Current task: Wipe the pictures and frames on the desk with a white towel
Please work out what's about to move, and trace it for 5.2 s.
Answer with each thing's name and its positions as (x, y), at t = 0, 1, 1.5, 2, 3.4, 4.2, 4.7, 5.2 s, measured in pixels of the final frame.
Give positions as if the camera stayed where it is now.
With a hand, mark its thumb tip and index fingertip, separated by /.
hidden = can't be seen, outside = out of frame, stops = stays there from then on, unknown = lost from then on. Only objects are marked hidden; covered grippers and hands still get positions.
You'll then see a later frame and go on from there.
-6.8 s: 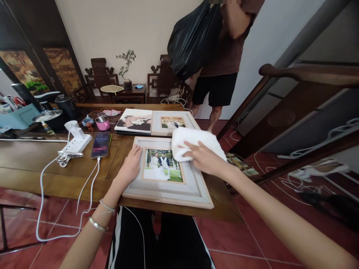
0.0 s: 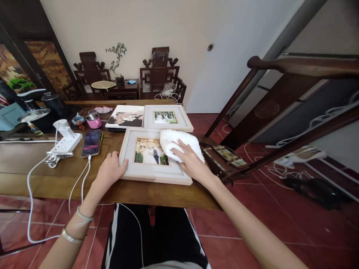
white towel: (181, 147) (179, 146) (175, 137) (183, 168) (174, 135) (173, 130) (181, 163) (173, 131)
left hand: (127, 158)/(121, 155) (127, 155)/(137, 147) (129, 155)/(137, 146) (128, 156)/(137, 146) (127, 152)/(134, 144) stops
right hand: (187, 162)/(168, 152) (182, 161)/(164, 150) (177, 151)/(163, 140) (193, 190)/(165, 177) (174, 147)/(161, 138) (174, 142)/(161, 132) (193, 183)/(165, 170) (173, 145)/(160, 138)

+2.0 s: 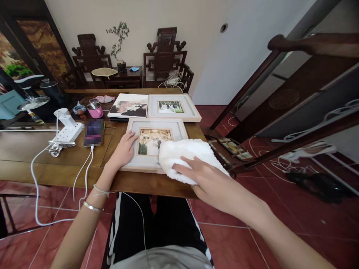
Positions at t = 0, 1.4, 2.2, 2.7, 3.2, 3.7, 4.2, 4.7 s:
white towel: (190, 159) (180, 125) (179, 120) (186, 154) (178, 121) (182, 148) (179, 130) (175, 148)
left hand: (130, 147)/(139, 137) (130, 143)/(137, 134) stops
right hand: (199, 181)/(170, 168) (179, 138)/(165, 129) (179, 132)/(165, 122) (199, 174)/(170, 161) (178, 136)/(164, 129) (191, 168)/(166, 159) (178, 144)/(163, 138) (182, 167)/(158, 159)

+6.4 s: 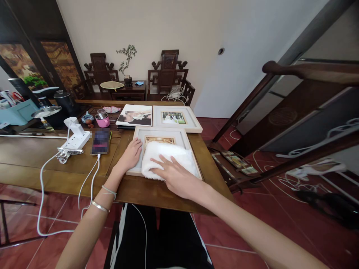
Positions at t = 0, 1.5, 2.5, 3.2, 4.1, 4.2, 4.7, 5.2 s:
white towel: (169, 161) (157, 132) (188, 146) (197, 161) (198, 166) (194, 163) (183, 139) (186, 154)
left hand: (141, 148)/(144, 144) (139, 149)/(147, 143) (135, 151)/(143, 143) stops
right hand: (173, 177)/(151, 170) (155, 145)/(142, 140) (207, 162)/(180, 152) (199, 176)/(176, 167) (203, 186)/(177, 177) (196, 181)/(174, 171) (182, 152)/(168, 145) (190, 171)/(168, 163)

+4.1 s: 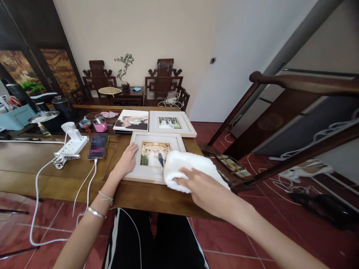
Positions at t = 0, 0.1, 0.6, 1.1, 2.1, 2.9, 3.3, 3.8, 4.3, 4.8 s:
white towel: (192, 170) (188, 167) (178, 144) (181, 159) (177, 157) (171, 159) (170, 145) (168, 157) (163, 151) (162, 147)
right hand: (197, 189)/(172, 181) (191, 185)/(170, 175) (177, 156)/(164, 150) (184, 175)/(164, 167) (179, 173)/(161, 165) (175, 175)/(156, 168) (169, 158)/(155, 152) (171, 173)/(152, 165) (161, 166)/(145, 161) (158, 161)/(144, 152)

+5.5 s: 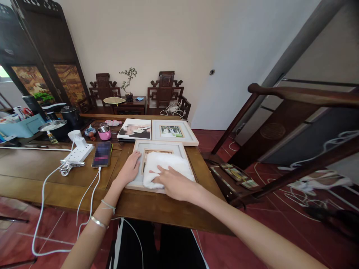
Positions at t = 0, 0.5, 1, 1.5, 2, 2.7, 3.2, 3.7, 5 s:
white towel: (167, 170) (162, 170) (172, 171) (180, 173) (170, 172) (195, 169) (152, 143) (177, 144) (189, 161)
right hand: (169, 185)/(151, 184) (159, 185)/(142, 183) (173, 186)/(155, 183) (184, 193)/(161, 185) (171, 190)/(151, 184) (203, 190)/(180, 184) (150, 151)/(141, 147) (176, 152)/(165, 150) (186, 174)/(172, 165)

